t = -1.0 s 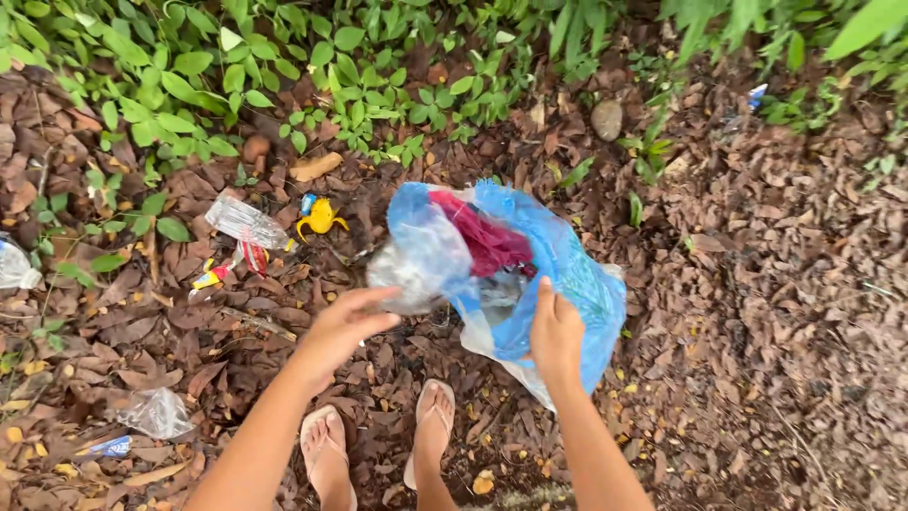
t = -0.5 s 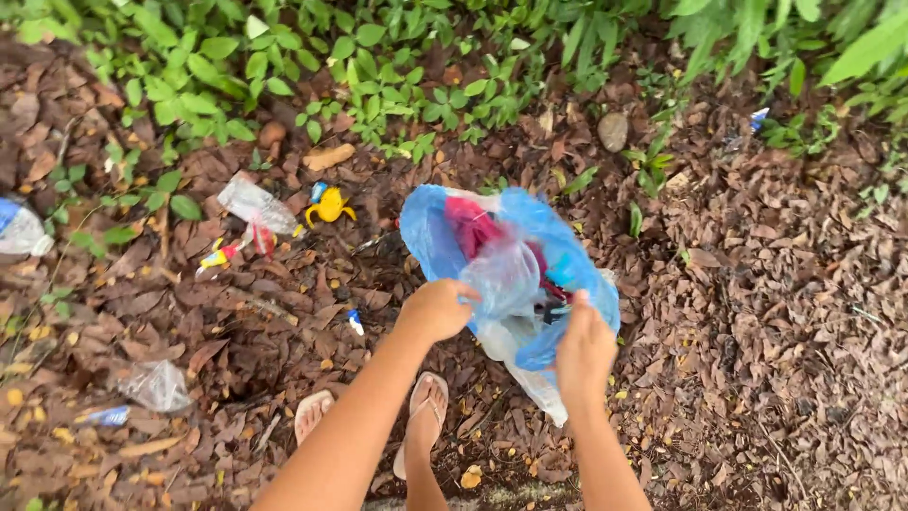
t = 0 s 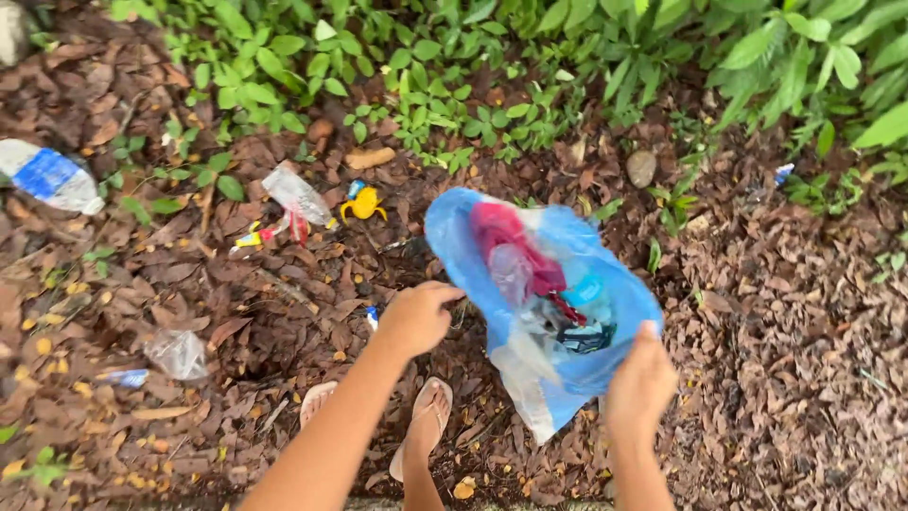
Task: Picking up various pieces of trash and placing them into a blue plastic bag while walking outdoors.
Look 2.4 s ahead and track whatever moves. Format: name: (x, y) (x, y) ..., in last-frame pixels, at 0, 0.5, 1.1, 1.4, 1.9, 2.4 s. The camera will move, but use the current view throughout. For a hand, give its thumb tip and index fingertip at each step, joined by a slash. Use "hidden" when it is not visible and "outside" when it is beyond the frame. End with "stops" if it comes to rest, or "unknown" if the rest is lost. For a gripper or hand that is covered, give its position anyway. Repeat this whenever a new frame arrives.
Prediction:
blue and white plastic bag: (546, 312) (560, 287) (465, 273) (448, 272) (363, 328) (352, 325)
clear plastic cup: (511, 271) (517, 235) (420, 208) (396, 237) (353, 285) (353, 292)
left hand: (443, 313)/(461, 293) (285, 345)/(300, 326) (96, 356)/(126, 326) (37, 351)/(80, 322) (90, 354)/(126, 334) (130, 324)/(165, 306)
right hand: (649, 328)/(625, 363) (734, 328)/(693, 321) (669, 310)/(630, 301) (681, 323)/(648, 301) (471, 383)/(466, 374) (352, 424)/(357, 436)

